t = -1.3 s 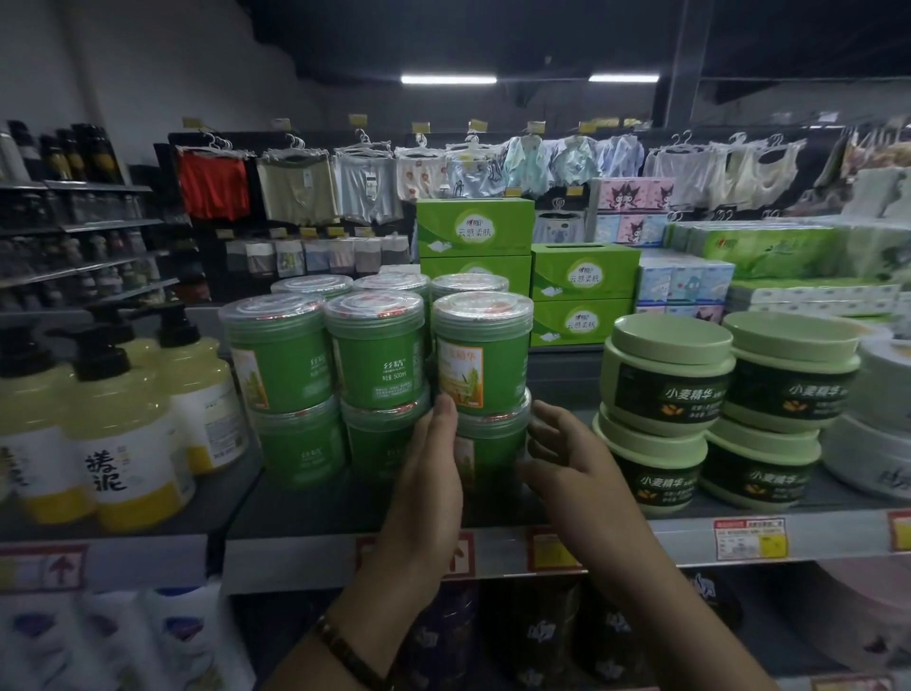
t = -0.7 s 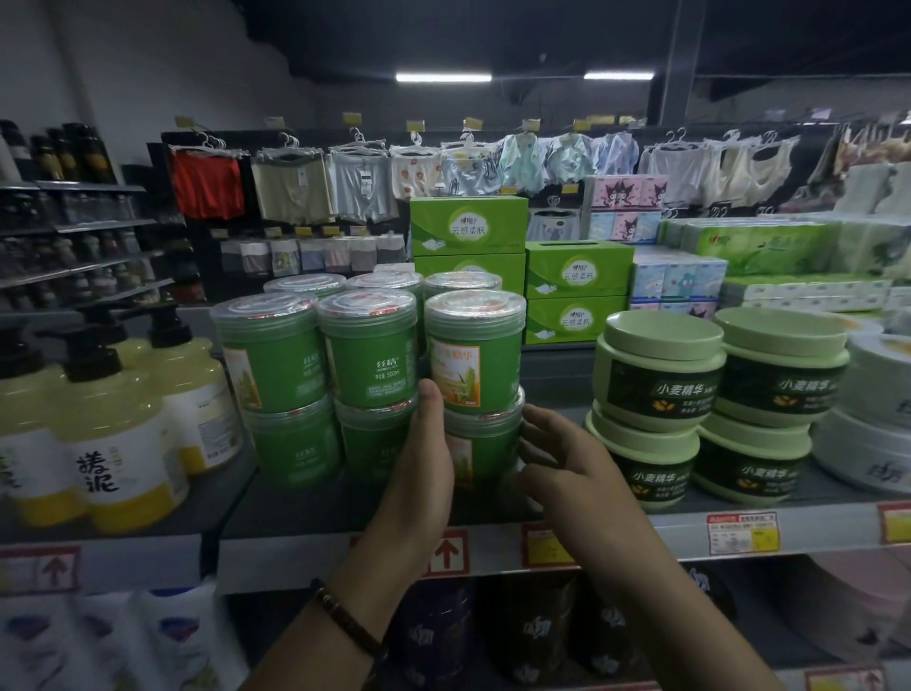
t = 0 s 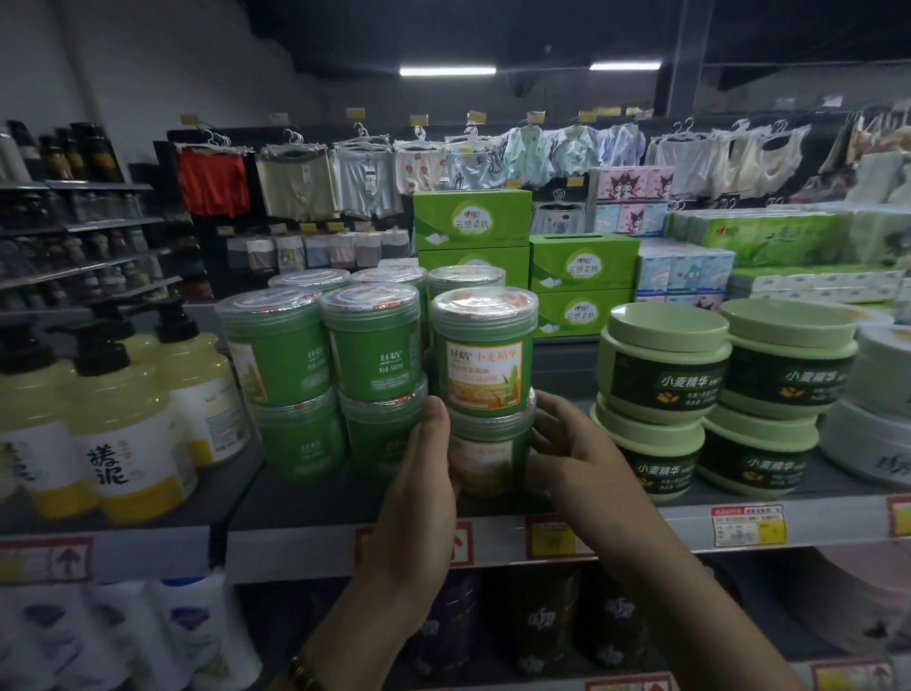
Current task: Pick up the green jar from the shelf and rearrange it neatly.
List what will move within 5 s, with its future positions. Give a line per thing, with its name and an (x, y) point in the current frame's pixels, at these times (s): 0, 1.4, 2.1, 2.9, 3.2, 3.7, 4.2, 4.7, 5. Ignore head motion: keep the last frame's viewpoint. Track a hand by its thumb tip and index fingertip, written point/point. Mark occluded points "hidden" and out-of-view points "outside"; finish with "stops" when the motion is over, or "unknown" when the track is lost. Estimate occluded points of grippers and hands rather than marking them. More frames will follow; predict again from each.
left hand: (441, 406)/(483, 395) (430, 397)/(476, 387) (428, 387)/(443, 364) (449, 392)/(463, 354) (449, 393)/(470, 360) (443, 408)/(473, 371) (448, 411)/(474, 372) (395, 432)/(398, 390) (321, 424)/(340, 394)
right hand: (529, 475)/(511, 395) (560, 490)/(513, 411) (552, 471)/(552, 373) (554, 485)/(545, 380) (547, 487)/(551, 383) (544, 499)/(534, 391) (551, 509)/(527, 396) (545, 489)/(553, 421) (477, 520)/(462, 464)

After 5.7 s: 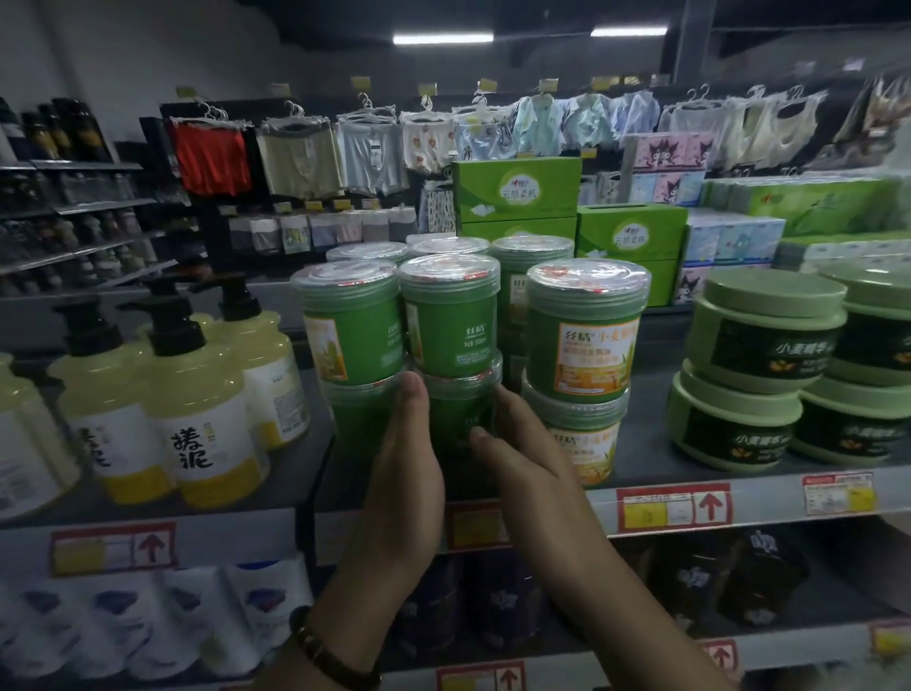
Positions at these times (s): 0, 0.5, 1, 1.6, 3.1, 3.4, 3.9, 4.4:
green jar with orange label: (451, 316) (461, 315) (464, 316) (461, 321) (462, 334) (465, 336) stops
green jar with orange label: (458, 412) (473, 409) (469, 412) (471, 420) (472, 443) (487, 447) (471, 448) (473, 454)
left hand: (411, 379)/(461, 360) (439, 383)/(459, 355) (416, 345)/(477, 345) (422, 356)/(497, 358) (418, 372)/(465, 365) (449, 380)/(471, 362) (411, 348)/(459, 346) (409, 374)/(467, 367)
right hand: (477, 438)/(466, 375) (474, 439)/(463, 378) (470, 446)/(460, 384) (479, 468)/(458, 395) (491, 505)/(474, 416) (492, 508)/(473, 420) (497, 515)/(502, 412) (517, 519)/(507, 418)

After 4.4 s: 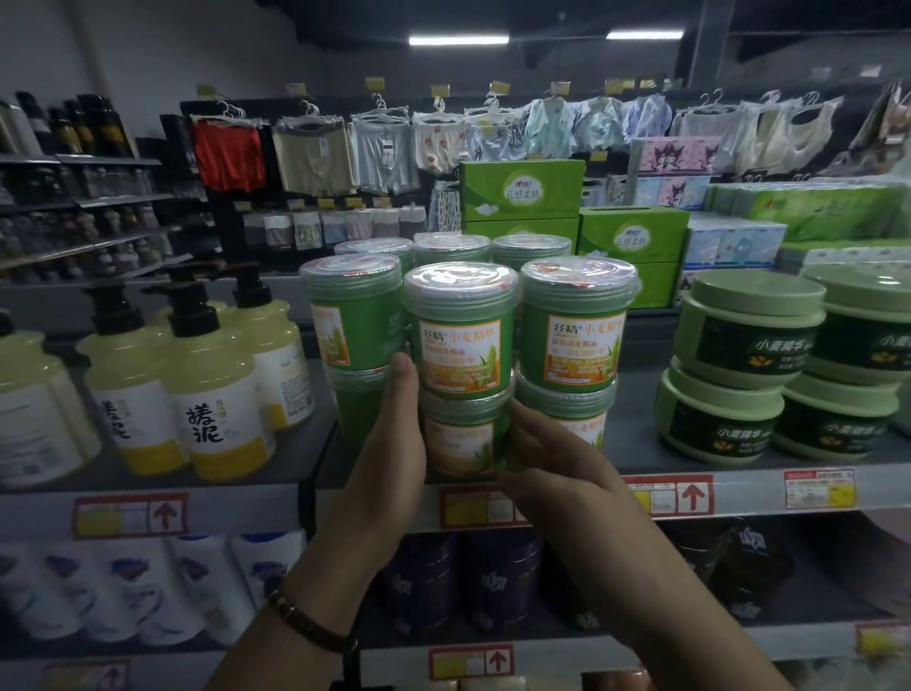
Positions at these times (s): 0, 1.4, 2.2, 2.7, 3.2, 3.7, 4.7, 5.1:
left hand: (406, 359)/(461, 355) (416, 362)/(467, 353) (437, 373)/(457, 360) (469, 377)/(434, 329) (462, 377)/(435, 321) (455, 376)/(438, 324) (452, 381)/(438, 329) (342, 384)/(357, 376)
right hand: (501, 494)/(498, 405) (501, 490)/(495, 396) (514, 478)/(502, 391) (495, 454)/(511, 352) (493, 459)/(509, 362) (485, 463)/(503, 362) (500, 467)/(504, 413) (415, 511)/(406, 445)

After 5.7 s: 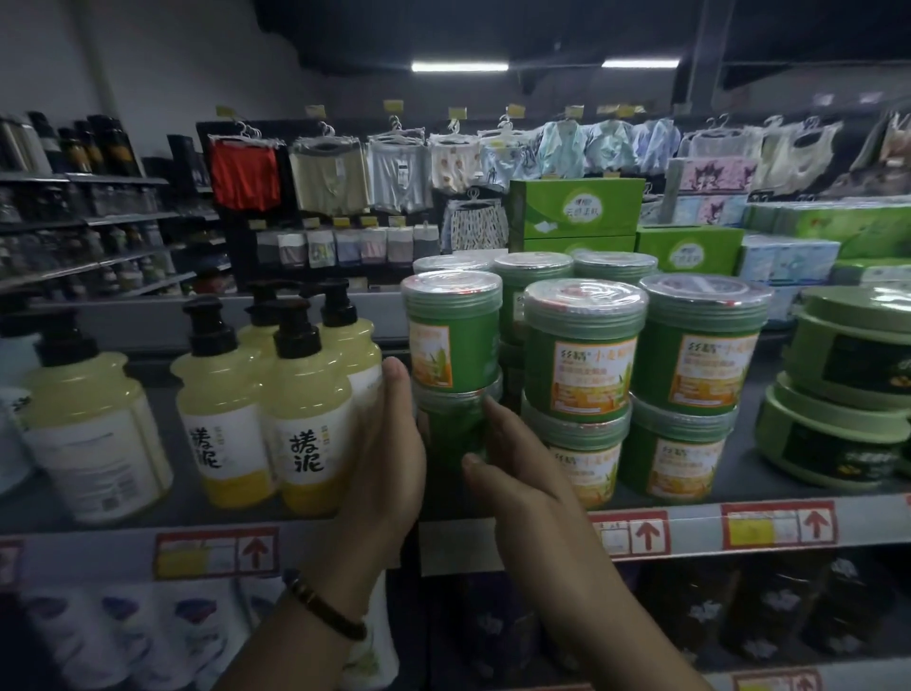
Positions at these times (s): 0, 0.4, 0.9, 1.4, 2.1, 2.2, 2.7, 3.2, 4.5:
green jar with orange label: (454, 332) (453, 331) (452, 333) (450, 337) (452, 343) (453, 343) (456, 346) (462, 353) (469, 355)
green jar with orange label: (454, 429) (447, 426) (446, 431) (444, 438) (445, 448) (446, 448) (448, 457) (454, 469) (476, 477)
left hand: (395, 364)/(453, 366) (394, 326)/(456, 346) (385, 344)/(462, 360) (390, 359)/(458, 359) (396, 338)/(462, 359) (395, 341)/(461, 358) (394, 361)/(466, 374) (401, 385)/(474, 391) (437, 397)/(471, 378)
right hand: (466, 466)/(457, 389) (448, 461)/(440, 385) (461, 464)/(447, 414) (460, 475)/(443, 404) (456, 491)/(455, 411) (460, 494)/(455, 413) (464, 503)/(474, 410) (475, 528)/(489, 427) (481, 536)/(493, 444)

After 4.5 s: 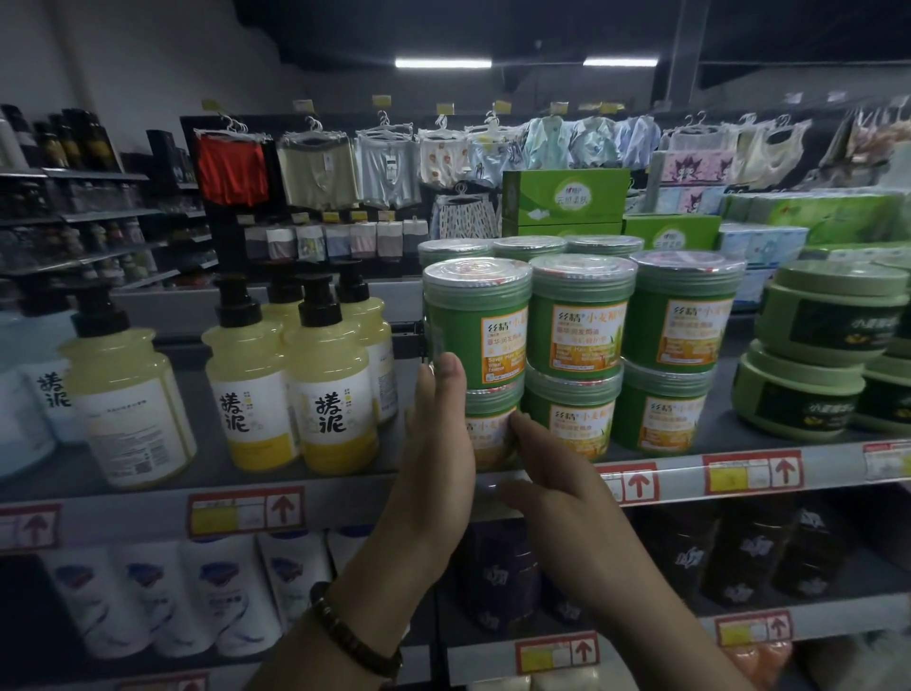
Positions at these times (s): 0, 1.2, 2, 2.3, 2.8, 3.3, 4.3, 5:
left hand: (457, 350)/(482, 341) (507, 364)/(449, 323) (488, 363)/(461, 323) (496, 365)/(443, 324) (475, 365)/(450, 322) (478, 354)/(458, 322) (457, 285)/(434, 234) (445, 185)/(444, 185)
right hand: (493, 481)/(500, 403) (531, 440)/(523, 356) (530, 448)/(508, 360) (531, 442)/(523, 353) (526, 456)/(518, 356) (529, 458)/(519, 361) (551, 287)/(541, 253) (518, 172)/(514, 180)

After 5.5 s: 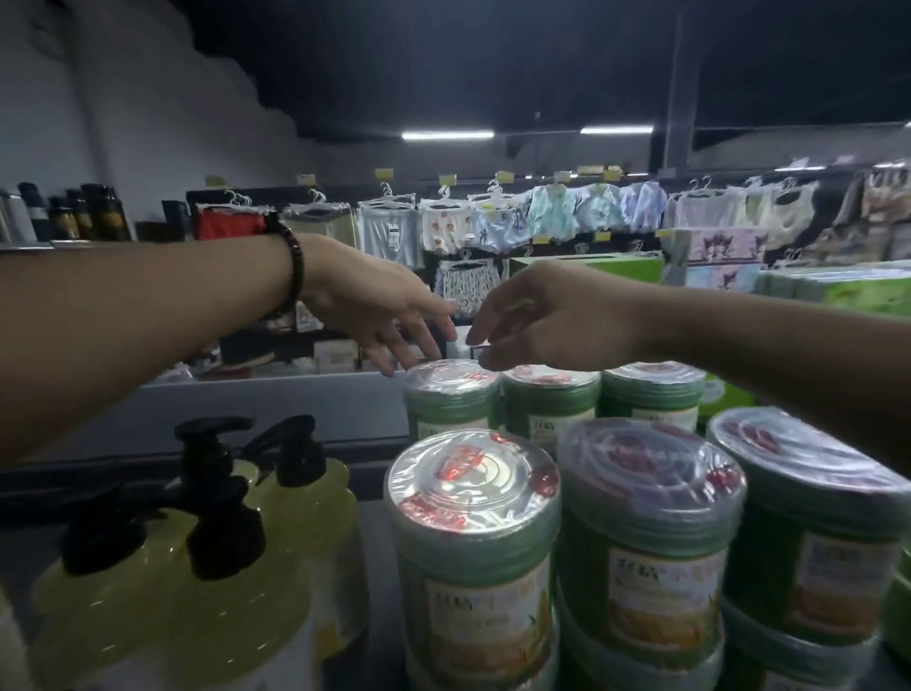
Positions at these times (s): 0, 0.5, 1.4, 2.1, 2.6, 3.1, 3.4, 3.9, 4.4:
green jar with orange label: (451, 398) (447, 399) (447, 401) (444, 408) (444, 412) stops
left hand: (459, 312)/(450, 342) (476, 381)/(459, 425) (472, 381)/(470, 430) (463, 388)/(466, 437) (462, 392)/(468, 443) (463, 397)/(475, 449) (467, 396)/(477, 449) (467, 392)/(459, 430) (552, 351)/(533, 380)
right hand: (476, 357)/(469, 346) (475, 395)/(464, 379) (492, 382)/(472, 371) (483, 397)/(463, 384) (481, 408)/(462, 396) (483, 416)/(462, 403) (486, 414)/(463, 403) (539, 361)/(529, 363) (565, 382)/(548, 361)

